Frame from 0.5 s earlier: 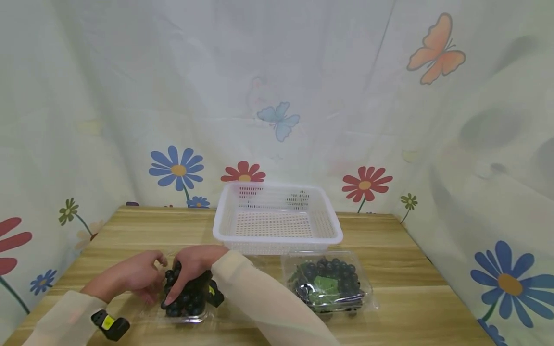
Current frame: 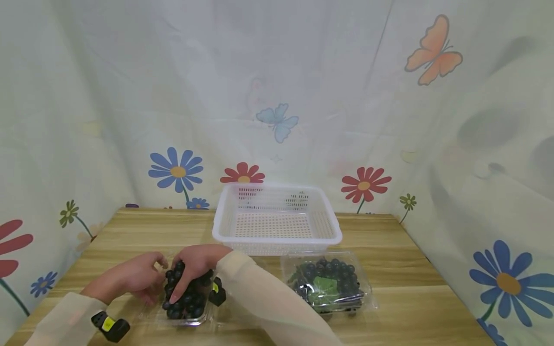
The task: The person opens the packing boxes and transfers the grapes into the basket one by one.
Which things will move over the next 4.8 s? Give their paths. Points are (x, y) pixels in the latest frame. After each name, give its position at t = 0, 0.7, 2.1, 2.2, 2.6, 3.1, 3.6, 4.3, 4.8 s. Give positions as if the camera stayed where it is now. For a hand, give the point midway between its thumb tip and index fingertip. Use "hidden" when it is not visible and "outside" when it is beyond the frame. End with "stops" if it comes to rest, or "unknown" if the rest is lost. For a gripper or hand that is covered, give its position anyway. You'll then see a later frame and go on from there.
small bunch of dark grapes: (186, 290) (182, 288) (201, 252) (205, 247) (218, 230) (231, 213) (239, 203) (251, 202) (253, 208)
right hand: (170, 283) (174, 277) (197, 242) (200, 238) (213, 222) (226, 205) (234, 194) (250, 194) (250, 201)

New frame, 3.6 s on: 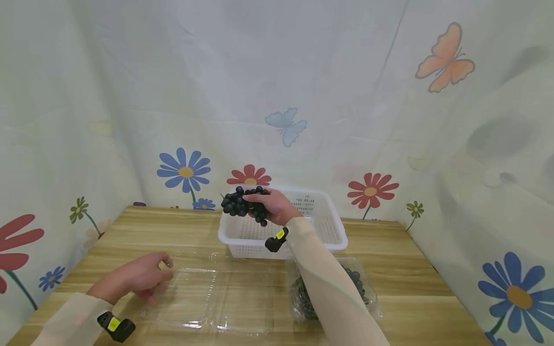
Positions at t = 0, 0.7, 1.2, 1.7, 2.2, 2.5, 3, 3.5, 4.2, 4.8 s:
small bunch of dark grapes: (246, 205) (257, 204) (258, 210) (260, 213) (258, 218) (256, 223) (259, 226) stops
right hand: (241, 196) (256, 196) (256, 203) (256, 206) (256, 209) (255, 211) (257, 209) (262, 209) (267, 206) (264, 212)

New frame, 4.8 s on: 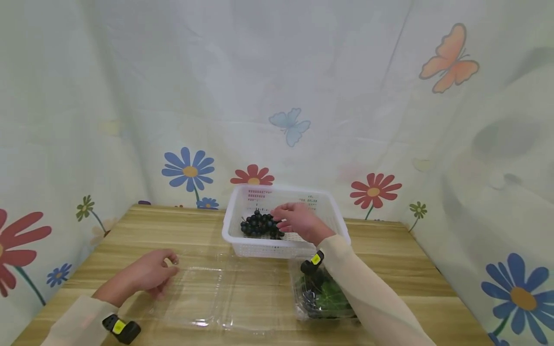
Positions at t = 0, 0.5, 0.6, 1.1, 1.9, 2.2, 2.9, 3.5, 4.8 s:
left hand: (175, 265) (174, 264) (173, 264) (170, 262) (168, 260) (169, 254) (194, 246) (245, 266) (285, 285)
right hand: (267, 211) (267, 221) (269, 221) (279, 227) (291, 235) (295, 240) (303, 247) (303, 261) (323, 294)

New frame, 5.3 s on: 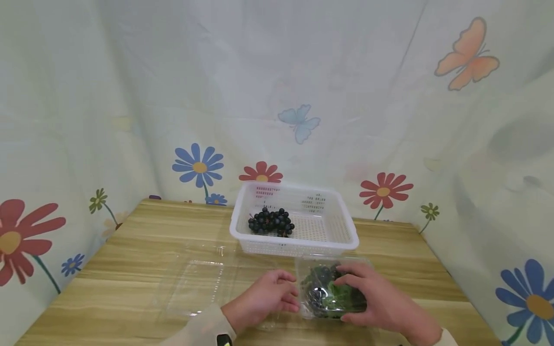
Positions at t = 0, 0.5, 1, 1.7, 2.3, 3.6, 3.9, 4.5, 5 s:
right hand: (331, 298) (331, 299) (331, 299) (329, 296) (330, 290) (331, 287) stops

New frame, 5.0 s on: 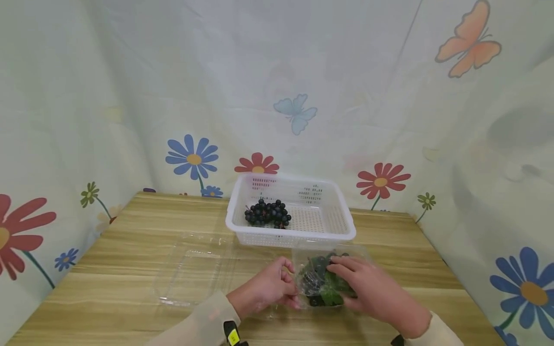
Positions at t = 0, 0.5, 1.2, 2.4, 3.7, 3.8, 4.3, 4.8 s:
large bunch of dark grapes with green leaf: (332, 281) (332, 281) (332, 281) (334, 296) (330, 308) (328, 308) (324, 305) (321, 301)
clear plastic clamshell box: (333, 275) (333, 276) (333, 276) (337, 285) (348, 284) (350, 284) (357, 291) (357, 293)
left hand: (291, 277) (291, 279) (294, 282) (286, 281) (280, 265) (280, 261) (279, 247) (277, 241)
right hand: (328, 278) (345, 279) (348, 274) (347, 262) (387, 254) (390, 256) (403, 264) (405, 278)

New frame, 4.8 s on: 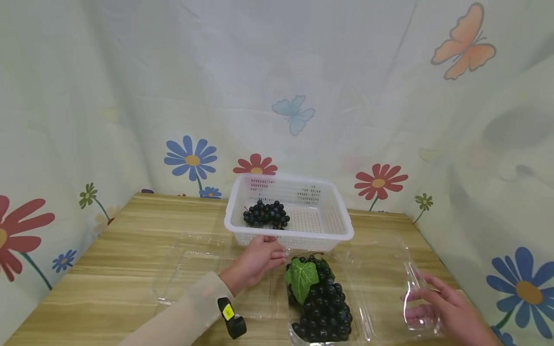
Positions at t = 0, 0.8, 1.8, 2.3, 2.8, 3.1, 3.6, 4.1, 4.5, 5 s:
left hand: (275, 242) (277, 242) (280, 274) stops
right hand: (402, 278) (393, 307) (395, 297) (391, 292) (383, 275) (352, 257) (321, 254) (315, 256) (308, 263) (298, 256)

